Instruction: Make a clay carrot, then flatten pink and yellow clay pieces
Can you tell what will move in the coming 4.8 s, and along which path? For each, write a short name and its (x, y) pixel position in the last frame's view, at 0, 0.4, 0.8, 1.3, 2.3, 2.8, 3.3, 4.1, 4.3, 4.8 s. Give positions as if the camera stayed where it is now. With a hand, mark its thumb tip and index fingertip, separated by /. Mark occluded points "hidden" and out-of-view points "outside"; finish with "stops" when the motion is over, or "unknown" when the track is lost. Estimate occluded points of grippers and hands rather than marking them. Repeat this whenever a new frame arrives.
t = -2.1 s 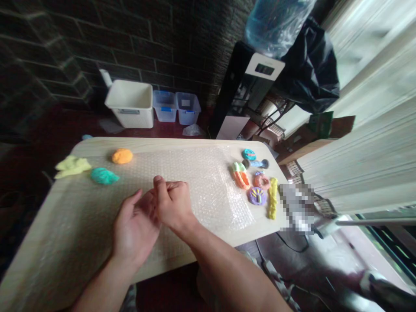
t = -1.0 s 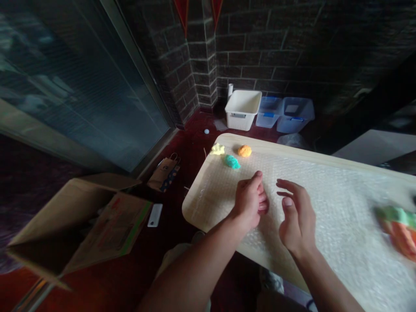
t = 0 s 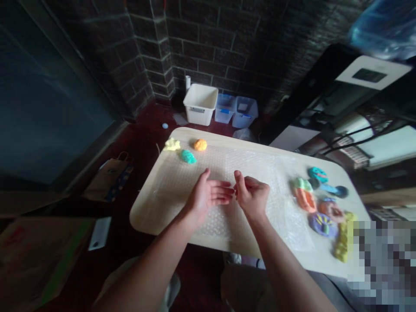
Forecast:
pink clay lump: (230, 187) (236, 187) (240, 187) (227, 181) (229, 176) (230, 180) (226, 180) (227, 181) (221, 181) (211, 185)
left hand: (210, 168)/(229, 185) (214, 174)/(224, 183) (220, 175)/(226, 182) (232, 177)/(227, 177) (229, 173)/(230, 171) (230, 177)/(230, 175) (230, 178)/(226, 171) (231, 180)/(232, 175) (230, 176)/(234, 179) (218, 161)/(211, 182)
right hand: (235, 172)/(235, 192) (246, 164)/(244, 189) (249, 164)/(238, 186) (253, 175)/(232, 167) (234, 178)/(230, 174) (234, 181)/(230, 179) (231, 183)/(231, 179) (232, 177)/(228, 191) (226, 181)/(220, 191) (245, 172)/(229, 193)

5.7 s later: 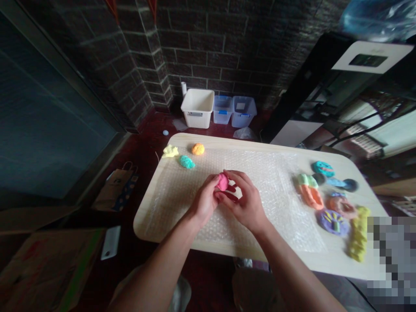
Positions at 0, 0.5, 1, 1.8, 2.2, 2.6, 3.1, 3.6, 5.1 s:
pink clay lump: (223, 182) (225, 182) (224, 182) (229, 190) (227, 190) (224, 188) (223, 184) (206, 174) (237, 195)
left hand: (223, 176)/(229, 180) (229, 182)/(227, 181) (225, 176)/(226, 176) (230, 179)/(226, 187) (227, 177)/(223, 185) (221, 173)/(218, 181) (230, 181)/(224, 182) (211, 172)/(206, 172) (237, 196)/(246, 193)
right hand: (219, 193)/(222, 173) (222, 191)/(224, 176) (224, 189)/(226, 178) (222, 194)/(228, 192) (224, 192)/(229, 191) (226, 190)/(230, 189) (230, 183)/(229, 183) (254, 172)/(253, 174) (244, 174)/(229, 183)

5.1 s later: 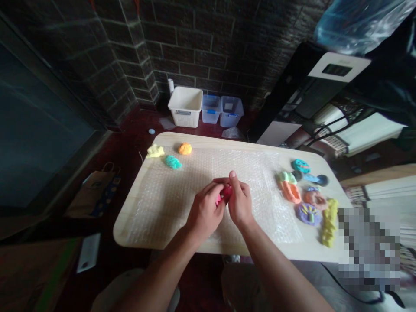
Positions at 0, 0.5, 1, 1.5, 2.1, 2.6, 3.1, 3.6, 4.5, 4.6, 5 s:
pink clay lump: (223, 194) (200, 188) hidden hidden (204, 192) (188, 191) (205, 193) (205, 185) (212, 185) stops
left hand: (224, 195)/(232, 191) (211, 181)/(210, 182) (209, 187)/(216, 181) (217, 194)/(221, 184) (212, 184)/(216, 181) (182, 169)/(203, 179) (184, 165)/(186, 192) (209, 182)/(207, 170) (218, 184)/(218, 181) stops
right hand: (230, 173)/(216, 182) (249, 163)/(249, 189) (239, 165)/(244, 182) (234, 164)/(235, 179) (237, 170)/(243, 190) (187, 210)/(185, 178) (225, 182)/(217, 175) (213, 183)/(207, 178) (214, 181)/(211, 183) (212, 182)/(209, 181) (209, 186)/(210, 183)

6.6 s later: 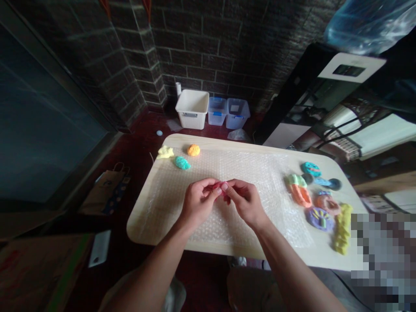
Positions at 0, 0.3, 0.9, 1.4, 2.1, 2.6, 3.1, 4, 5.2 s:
pink clay lump: (220, 187) (224, 184) (220, 184) (220, 191) (225, 190) (227, 200) (225, 202) (229, 195) (223, 189)
left hand: (225, 186)/(225, 186) (221, 181)/(221, 179) (226, 186)/(225, 185) (224, 183)/(225, 187) (230, 190)/(228, 193) (229, 189)/(225, 203) (223, 186)/(223, 203) stops
right hand: (221, 186)/(219, 192) (224, 186)/(222, 182) (223, 186)/(221, 188) (224, 186)/(222, 192) (228, 182)/(226, 193) (230, 182)/(226, 206) (226, 183)/(226, 206) (233, 180)/(227, 203) (230, 179)/(224, 204)

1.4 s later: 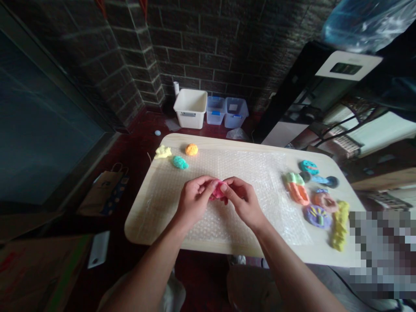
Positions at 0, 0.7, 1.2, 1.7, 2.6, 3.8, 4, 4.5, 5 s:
pink clay lump: (218, 190) (223, 189) (224, 198) (223, 201) (226, 193) (220, 188) (220, 190) (220, 194) (224, 202)
left hand: (221, 182)/(222, 186) (227, 189)/(225, 192) (226, 188)/(223, 202) (221, 185)/(220, 202) (224, 186)/(221, 202) (224, 185)/(219, 202) (221, 181)/(218, 198) (217, 180)/(217, 201) (220, 183)/(215, 204)
right hand: (221, 185)/(220, 191) (225, 180)/(224, 192) (227, 181)/(224, 205) (223, 182)/(224, 205) (231, 179)/(224, 202) (227, 177)/(222, 203) (228, 176)/(221, 202) (225, 180)/(220, 200) (226, 179)/(226, 201)

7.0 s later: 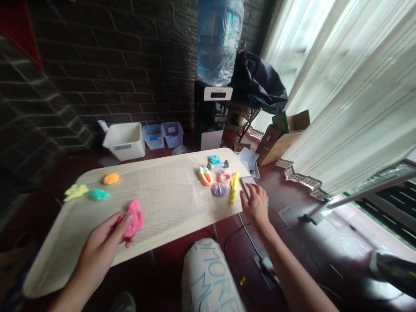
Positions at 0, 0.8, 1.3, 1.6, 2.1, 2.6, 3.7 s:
pink clay lump: (133, 220) (122, 206) (116, 199) (131, 193) (138, 194) (138, 198) (131, 204)
left hand: (138, 212)/(135, 223) (98, 212)/(108, 225) (107, 191)/(116, 211) (125, 186)/(130, 203) (136, 189)/(139, 205) (135, 190)/(137, 206) (129, 193)/(133, 209)
right hand: (232, 193)/(234, 184) (90, 208)/(109, 234) (114, 185)/(121, 207) (125, 179)/(134, 195) (135, 181)/(141, 196) (132, 184)/(138, 197) (129, 190)/(134, 206)

